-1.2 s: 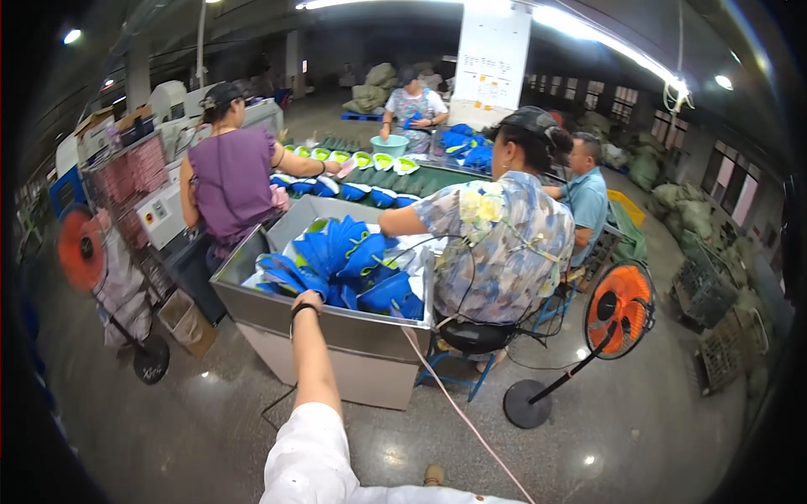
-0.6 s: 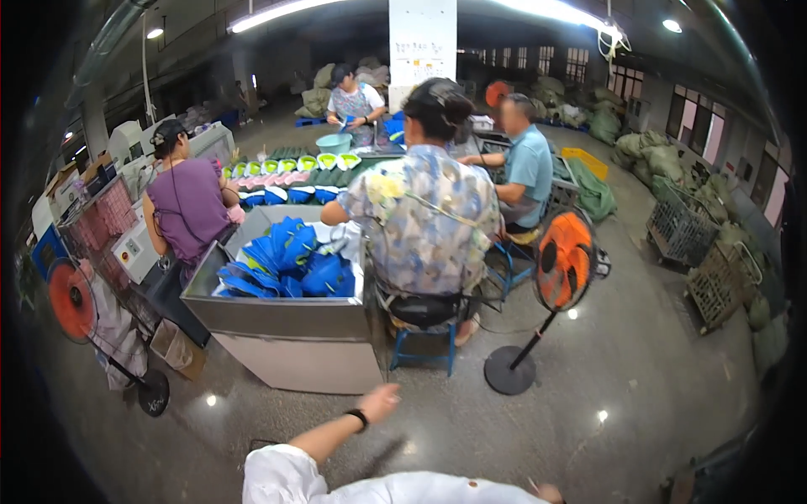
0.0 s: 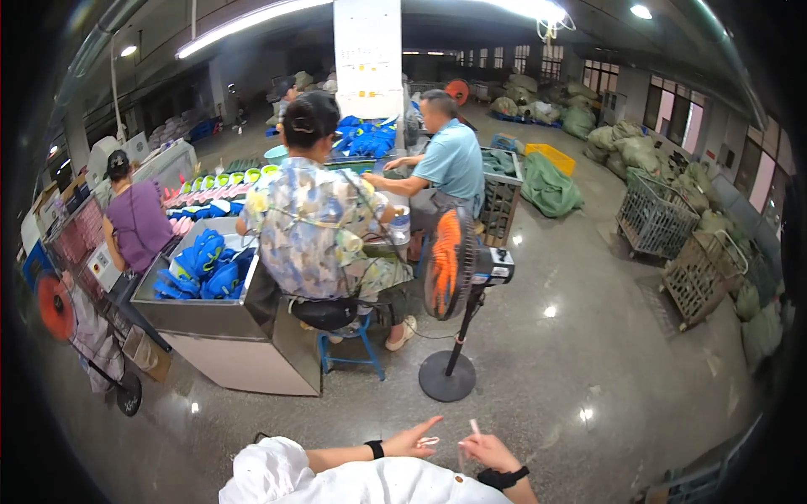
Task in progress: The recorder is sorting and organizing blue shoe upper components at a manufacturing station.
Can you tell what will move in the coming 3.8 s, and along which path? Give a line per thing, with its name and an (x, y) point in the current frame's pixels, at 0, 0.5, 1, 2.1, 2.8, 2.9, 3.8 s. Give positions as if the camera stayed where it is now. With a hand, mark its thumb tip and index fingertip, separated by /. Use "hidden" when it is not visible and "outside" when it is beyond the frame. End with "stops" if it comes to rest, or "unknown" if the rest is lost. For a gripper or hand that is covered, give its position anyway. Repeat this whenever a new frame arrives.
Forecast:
pink string: (451, 440) (571, 369) (577, 307) (582, 205) (559, 170) (552, 169) (533, 178)
left hand: (436, 447)/(443, 427) (542, 374)/(533, 375) (588, 274)/(590, 283) (577, 202)/(582, 205) (563, 173)/(562, 175) (556, 172)/(556, 175) (529, 176)/(530, 181)
right hand: (467, 441)/(465, 448) (602, 361)/(600, 367) (592, 329)/(593, 326) (581, 195)/(581, 198) (559, 166)/(558, 168) (553, 165)/(552, 167) (562, 189)/(560, 190)

